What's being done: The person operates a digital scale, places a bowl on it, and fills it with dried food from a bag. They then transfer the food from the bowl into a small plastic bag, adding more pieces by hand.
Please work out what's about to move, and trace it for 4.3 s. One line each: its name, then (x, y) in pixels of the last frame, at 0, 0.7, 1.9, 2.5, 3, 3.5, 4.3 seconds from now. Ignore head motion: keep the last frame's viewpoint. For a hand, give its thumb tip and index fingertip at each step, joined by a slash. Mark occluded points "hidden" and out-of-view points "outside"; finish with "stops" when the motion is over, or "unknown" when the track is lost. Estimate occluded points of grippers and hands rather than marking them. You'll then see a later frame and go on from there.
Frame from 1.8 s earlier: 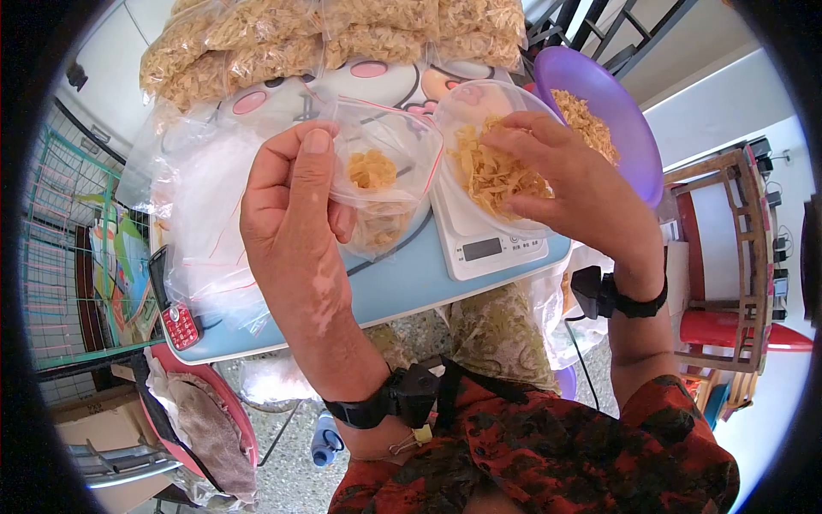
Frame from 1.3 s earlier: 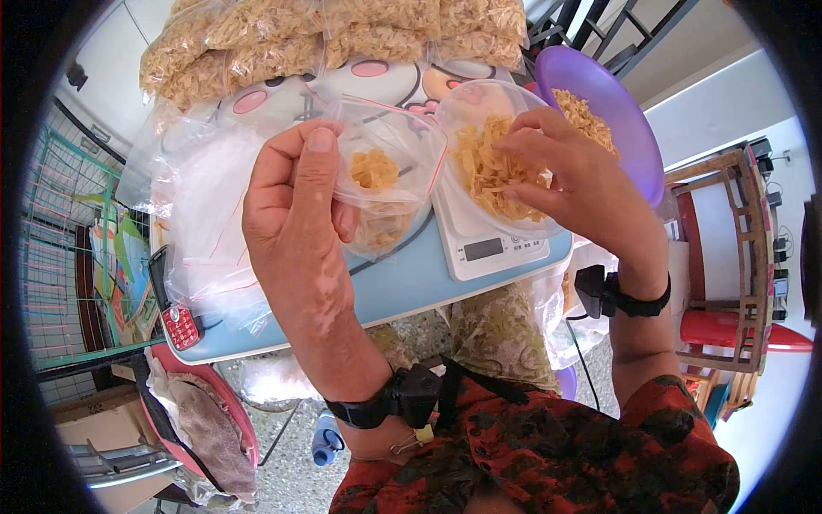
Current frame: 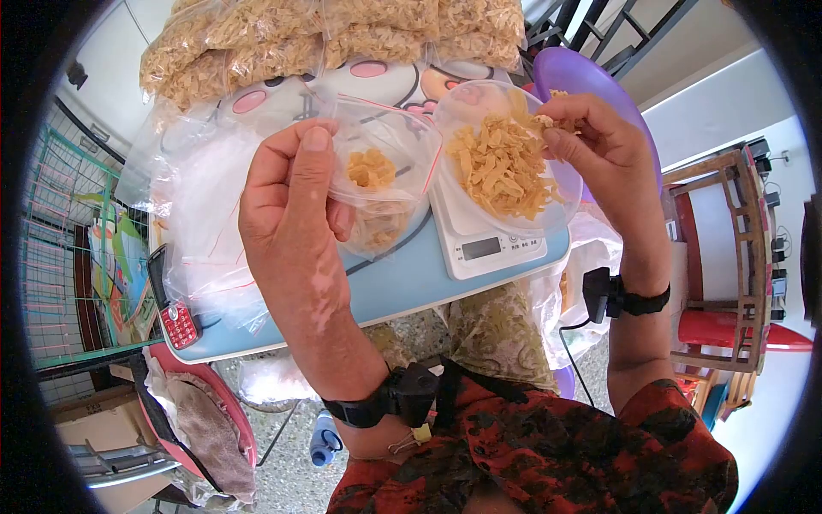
small clear zip bag: (380, 176) (378, 177) (384, 175) (390, 175) (372, 192) (361, 202) (354, 203)
bunch of dried yellow strips: (542, 125) (548, 122) (550, 127) (551, 114) (383, 157) (356, 168) hidden
left hand: (313, 129)/(326, 129) (310, 129)/(325, 129) (320, 123)/(332, 122) (331, 127)/(342, 122) (322, 127)/(338, 125) (308, 131)/(321, 129) (298, 135)/(312, 134)
right hand: (551, 134)/(547, 116) (570, 125)/(556, 110) (572, 131)/(560, 115) (574, 125)/(550, 97) (434, 152)/(411, 134) (371, 149)/(373, 141) (384, 227)/(372, 197)

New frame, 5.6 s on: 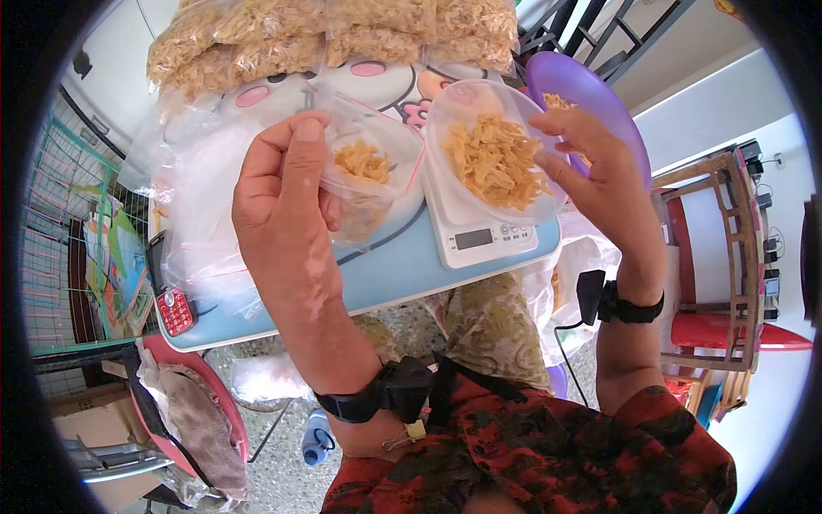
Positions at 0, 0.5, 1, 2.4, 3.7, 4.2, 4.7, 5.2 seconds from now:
small clear zip bag: (365, 171) (376, 165) (373, 167) (391, 165) (366, 196) (372, 188) (376, 188) (407, 180)
left hand: (307, 119)/(317, 116) (324, 111)/(333, 111) (319, 116)/(328, 112) (341, 113)/(347, 111) (310, 142)/(311, 137) (321, 130)/(321, 126) (326, 131)/(327, 126) (390, 115)/(383, 115)
right hand: (546, 159)/(538, 124) (504, 140)/(490, 107) (515, 113)/(516, 107) (544, 227)/(548, 203) (510, 365)/(520, 362) (517, 349)/(522, 354) (525, 350)/(531, 352) (532, 336)/(536, 341)

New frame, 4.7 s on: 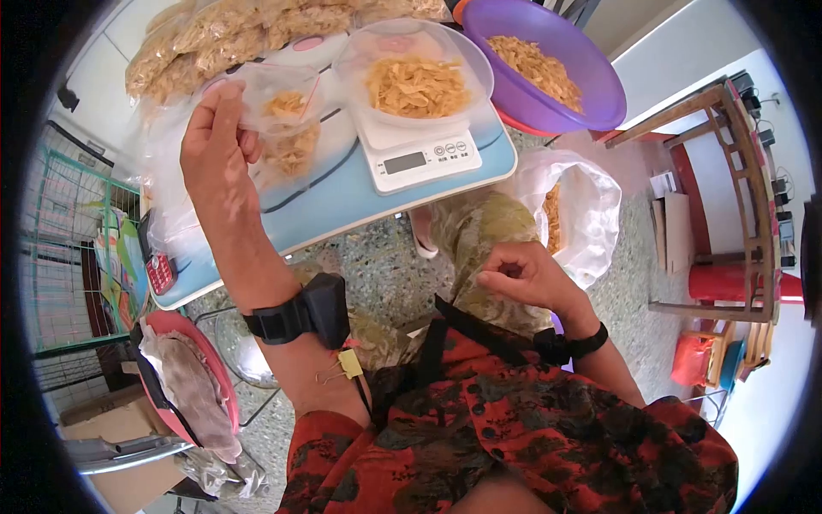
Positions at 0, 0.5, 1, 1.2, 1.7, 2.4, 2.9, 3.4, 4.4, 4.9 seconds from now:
small clear zip bag: (283, 123) (307, 111) (312, 108) (311, 100) (313, 85) (310, 84) (307, 80) (307, 85) (297, 85) (298, 84)
bunch of dried yellow strips: hidden hidden hidden hidden hidden hidden (423, 61) (415, 62) (397, 48) (408, 35)
left hand: (230, 88)/(239, 87) (274, 63)/(277, 66) (275, 59)/(275, 67) (273, 44)/(277, 50) (274, 52)/(275, 59) (275, 48)/(286, 56) (267, 49)/(277, 56) (261, 53)/(267, 59) (251, 56)/(260, 58) unknown
right hand: (482, 278)/(493, 283) (492, 264)/(500, 271) (485, 262)/(492, 269) (482, 263)/(488, 272) (514, 118)/(516, 115) (423, 93)/(397, 63) (429, 64)/(432, 47) (415, 63)/(425, 48) (404, 53)/(405, 32) (427, 33)/(427, 20)

